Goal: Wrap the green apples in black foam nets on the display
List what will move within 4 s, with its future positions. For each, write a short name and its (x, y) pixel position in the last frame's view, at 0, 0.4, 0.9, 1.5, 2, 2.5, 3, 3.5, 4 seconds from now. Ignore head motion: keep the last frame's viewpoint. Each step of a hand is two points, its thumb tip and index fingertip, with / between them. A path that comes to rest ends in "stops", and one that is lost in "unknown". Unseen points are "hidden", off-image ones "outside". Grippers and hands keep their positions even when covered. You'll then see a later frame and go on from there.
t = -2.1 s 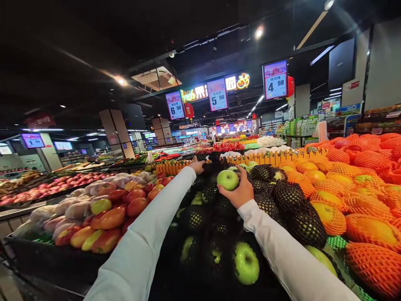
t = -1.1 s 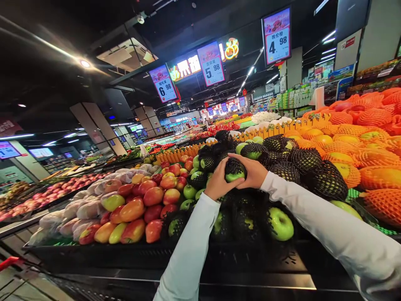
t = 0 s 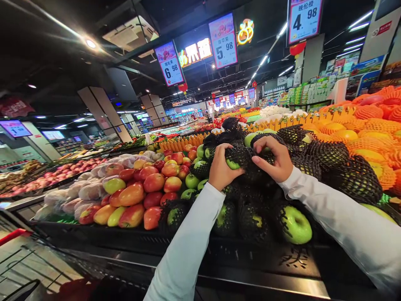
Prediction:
green apple: (236, 159) (235, 158) (231, 154) (236, 154) (245, 159) (255, 152) (252, 155) (247, 159) (242, 159)
black foam net: (240, 156) (238, 156) (232, 155) (233, 160) (238, 163) (244, 155) (240, 154) (241, 158) (242, 157)
left hand: (243, 166)/(234, 149) (242, 166)/(234, 148) (235, 160)/(225, 145) (246, 162)/(231, 144) (256, 173)/(241, 144) (239, 158)/(235, 160) (233, 150)/(225, 151) (250, 166)/(243, 153) (244, 163)/(237, 147)
right hand: (252, 156)/(258, 153) (244, 163)/(254, 162) (244, 172)/(245, 176) (248, 166)/(238, 142) (243, 170)/(240, 140) (243, 163)/(253, 131) (244, 166)/(253, 137) (244, 171)/(247, 144) (259, 153)/(257, 147)

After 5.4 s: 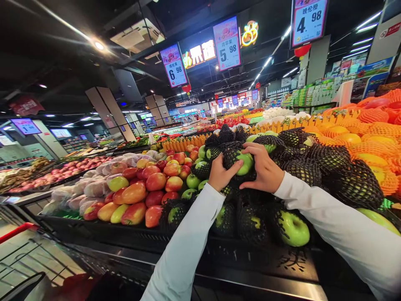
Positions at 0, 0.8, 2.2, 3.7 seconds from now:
green apple: (241, 161) (241, 174) (244, 163) (247, 189)
black foam net: (235, 158) (239, 174) (243, 163) (248, 192)
left hand: (242, 160)/(236, 154) (233, 151)/(231, 151) (254, 177)/(245, 147) (233, 128)/(234, 135)
right hand: (237, 186)/(239, 152) (241, 189)/(233, 148) (239, 181)/(246, 141) (244, 169)/(239, 152)

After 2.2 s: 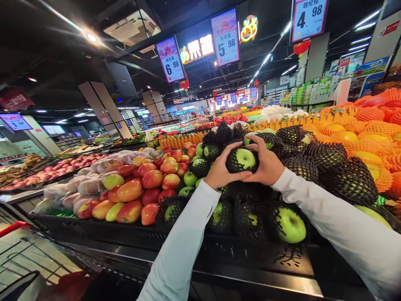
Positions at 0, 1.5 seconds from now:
green apple: (242, 161) (245, 186)
black foam net: (241, 161) (246, 189)
left hand: (252, 174)/(244, 144) (232, 125)/(232, 132)
right hand: (237, 178)/(244, 138) (242, 166)/(237, 149)

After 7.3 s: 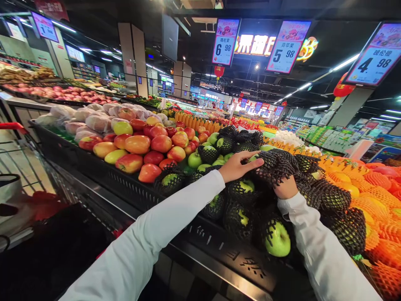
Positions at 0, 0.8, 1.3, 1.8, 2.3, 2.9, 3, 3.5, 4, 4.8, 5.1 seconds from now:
green apple: (258, 163) (260, 164) (259, 162) (257, 161) (248, 151) (254, 157) (255, 158) (254, 157) (255, 156) (257, 157) (259, 160)
black foam net: (276, 166) (272, 165) (270, 163) (269, 162) (254, 152) (261, 158) (261, 159) (263, 159) (260, 157) (261, 158) (262, 160)
left hand: (264, 160)/(264, 155) (256, 149)/(247, 153) (267, 164)/(256, 157) (266, 169)/(261, 155) (251, 149)/(248, 145) (260, 161)/(255, 150) (261, 166)/(257, 150) (261, 166)/(255, 148) (257, 170)/(259, 143) (253, 173)/(260, 147) (259, 174)/(263, 145)

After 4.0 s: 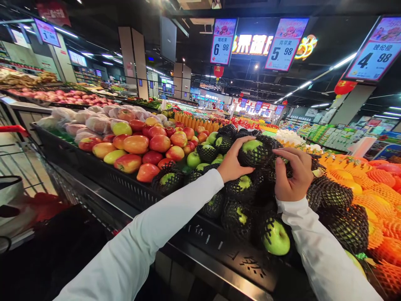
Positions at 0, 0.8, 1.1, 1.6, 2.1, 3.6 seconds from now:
green apple: (253, 153) (255, 155) (257, 157) (270, 154) (257, 159) (273, 158)
black foam net: (258, 154) (259, 155) (259, 157) (270, 154) (259, 159) (273, 158)
left hand: (255, 168)/(257, 140) (252, 170)/(258, 144) (257, 172)/(261, 142) (262, 170)/(263, 139) (266, 181)/(257, 131) unknown
right hand: (278, 160)/(274, 153) (268, 161)/(283, 146) (247, 170)/(267, 143) (260, 159)/(276, 148) (246, 177)/(268, 143) (256, 162)/(277, 148)

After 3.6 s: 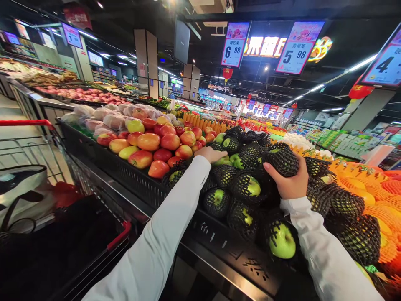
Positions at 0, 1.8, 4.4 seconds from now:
green apple: (281, 162) (291, 162) hidden
black foam net: (281, 162) (292, 163) hidden
right hand: (264, 165)/(285, 153) (272, 167)/(297, 152) (292, 164)/(317, 149)

